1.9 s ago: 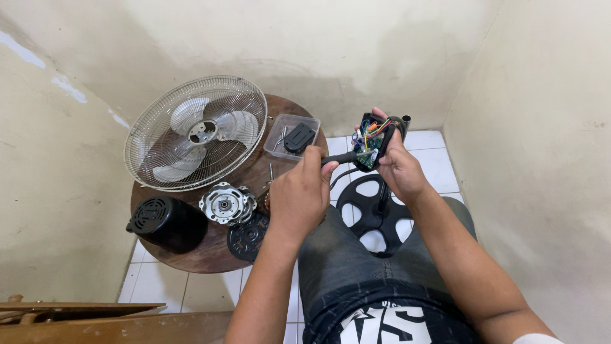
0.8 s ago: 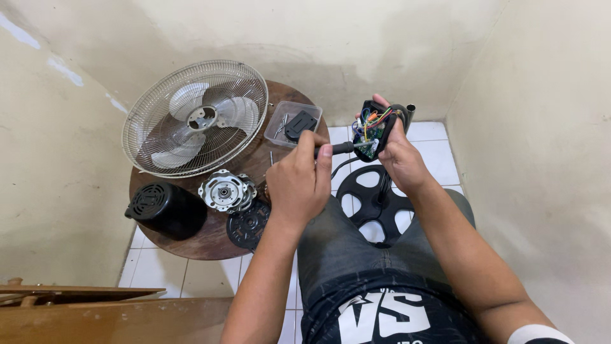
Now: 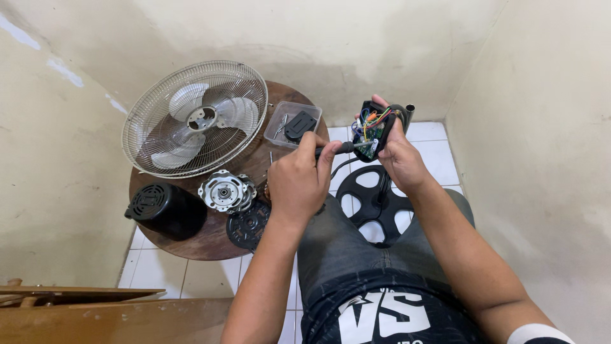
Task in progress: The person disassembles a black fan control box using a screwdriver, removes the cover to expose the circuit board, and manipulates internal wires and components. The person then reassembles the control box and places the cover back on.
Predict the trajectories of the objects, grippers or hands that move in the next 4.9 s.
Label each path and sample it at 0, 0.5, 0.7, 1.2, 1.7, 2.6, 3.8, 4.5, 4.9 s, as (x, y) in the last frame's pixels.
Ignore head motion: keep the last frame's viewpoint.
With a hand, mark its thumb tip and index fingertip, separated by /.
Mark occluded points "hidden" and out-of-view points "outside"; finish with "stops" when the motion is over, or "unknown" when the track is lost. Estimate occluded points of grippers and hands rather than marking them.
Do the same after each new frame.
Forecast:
left hand: (336, 144)/(325, 144) (333, 145)/(326, 113) (340, 146)/(341, 119) (328, 146)/(329, 132) (327, 150)/(322, 124) (335, 145)/(323, 126) (343, 150)/(345, 126) (345, 150)/(341, 146) (344, 157)/(346, 145)

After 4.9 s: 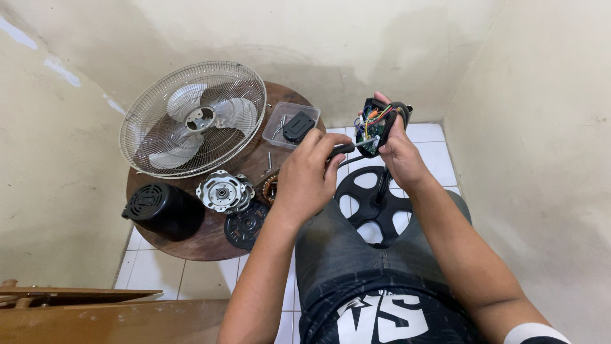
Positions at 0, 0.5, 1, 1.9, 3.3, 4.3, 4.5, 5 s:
black-handled screwdriver: (346, 148) (344, 147) (345, 150) (344, 150) (348, 160) (339, 166) (338, 164) (333, 152)
black control box with circuit board and wires: (375, 128) (372, 129) (371, 130) (371, 131) (370, 138) (367, 143) (366, 142) (366, 136)
left hand: (344, 157)/(346, 144) (346, 151)/(342, 138) (344, 141)/(337, 146) (342, 141)/(339, 140) (343, 171)/(344, 156) (338, 173)/(340, 165) (336, 170)/(336, 160) (327, 155)/(323, 149)
right hand: (387, 150)/(377, 95) (383, 152)/(374, 97) (383, 152)/(373, 98) (382, 153)/(373, 99) (383, 150)/(368, 108) (378, 147)/(362, 114) (378, 148)/(363, 113) (381, 138)/(362, 106)

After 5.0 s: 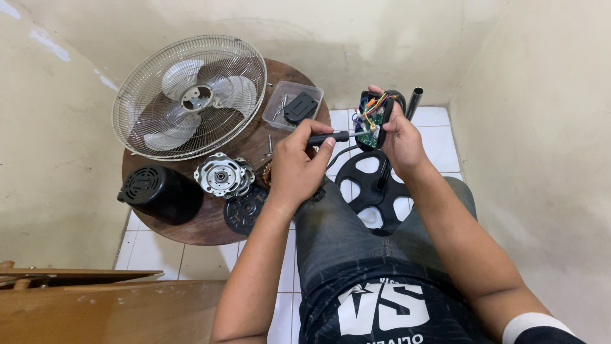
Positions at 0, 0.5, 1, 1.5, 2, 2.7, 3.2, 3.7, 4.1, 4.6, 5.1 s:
black-handled screwdriver: (337, 137) (333, 138) (378, 309) (450, 309) (348, 134) (348, 139) (348, 143) (347, 151) (348, 154) (352, 154) (346, 147)
left hand: (331, 139)/(326, 133) (323, 135)/(324, 131) (346, 304)/(381, 278) (410, 304)/(440, 277) (352, 133)/(345, 131) (354, 138)/(346, 138) (346, 145)/(343, 141) (351, 156)/(344, 154) (339, 165)/(356, 149) (353, 158)/(347, 155) (343, 156)/(338, 147)
right hand: (388, 123)/(369, 88) (393, 100)/(373, 84) (395, 98)/(373, 83) (396, 97)/(371, 82) (403, 97)/(375, 82) (405, 97)/(376, 82) (400, 101)/(377, 86) (395, 106)/(370, 92) (391, 109)/(362, 101) (395, 110)/(372, 91) (393, 109)/(370, 91)

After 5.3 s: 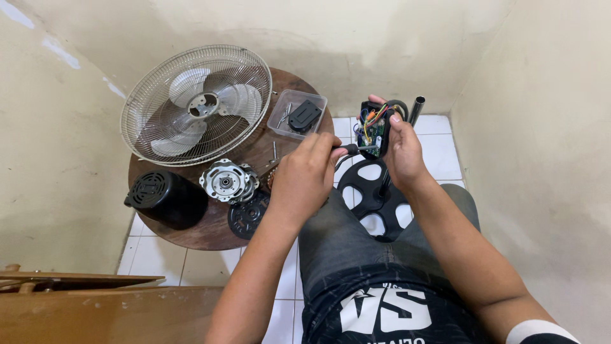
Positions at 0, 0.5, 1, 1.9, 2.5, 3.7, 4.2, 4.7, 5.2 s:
black control box with circuit board and wires: (373, 129) (376, 127) (376, 128) (386, 123) (385, 123) stops
left hand: (344, 150)/(335, 146) (346, 156)/(336, 149) (341, 148)/(335, 138) (357, 151)/(350, 140) (348, 143)/(346, 138) (324, 137)/(327, 122) (333, 135)/(326, 139) (333, 137)/(330, 136) (326, 139)/(330, 129)
right hand: (393, 115)/(371, 97) (395, 114)/(372, 95) (394, 113)/(373, 95) (407, 109)/(385, 91) (407, 108)/(384, 91) (399, 113)/(380, 90) (401, 117)/(383, 89) stops

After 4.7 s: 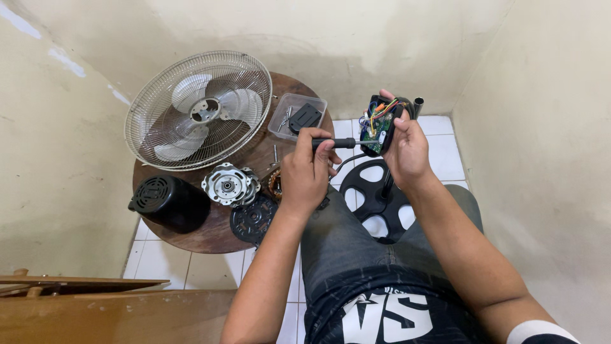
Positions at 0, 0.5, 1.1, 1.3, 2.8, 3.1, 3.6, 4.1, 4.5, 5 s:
black-handled screwdriver: (344, 143) (343, 145) (340, 144) (337, 148) (337, 152) (339, 155) (340, 153) (344, 157) (344, 165) (344, 172)
black control box with circuit board and wires: (379, 125) (379, 125) (377, 126) (377, 126) (371, 133) (372, 132) (373, 132) (376, 130) (373, 134) (367, 140)
left hand: (330, 139)/(328, 138) (324, 141)/(328, 131) (320, 139)/(323, 134) (321, 139)/(322, 145) (326, 148)/(321, 127) (334, 154)/(333, 138) (334, 154)/(327, 131) (339, 161)/(337, 141) (343, 167)/(341, 165) (344, 174)/(348, 181)
right hand: (400, 119)/(381, 92) (400, 120)/(382, 91) (397, 120)/(380, 92) (396, 123)/(379, 93) (389, 128)/(371, 101) (389, 128)/(371, 100) (390, 128)/(372, 100) (393, 126)/(376, 99) (385, 129)/(366, 104) (378, 132)/(358, 111)

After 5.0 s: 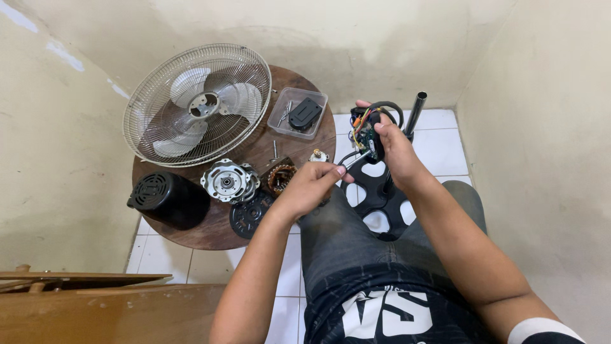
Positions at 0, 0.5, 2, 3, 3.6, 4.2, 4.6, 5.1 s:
black-handled screwdriver: (344, 168) (345, 171) (348, 173) (343, 169) (300, 152) (297, 116) (315, 104) (301, 104)
black control box with circuit board and wires: (368, 135) (364, 140) (365, 145) (368, 146) (357, 136) stops
black plastic control box cover: (305, 113) (305, 113) (305, 113) (305, 113) (305, 113) (305, 113) (319, 97) (307, 96)
left hand: (344, 169)/(348, 177) (347, 179)/(345, 166) (353, 179)/(358, 166) (341, 182)/(346, 164) (307, 154)/(299, 149) (306, 121)/(301, 119) (324, 116)/(305, 91) (313, 110)/(290, 98)
right hand: (379, 127)/(359, 105) (374, 131)/(353, 114) (373, 135)/(350, 122) (380, 123)/(358, 122) (365, 117)/(356, 109) (371, 110)/(359, 105) (377, 106)/(356, 107) (384, 105)/(354, 108)

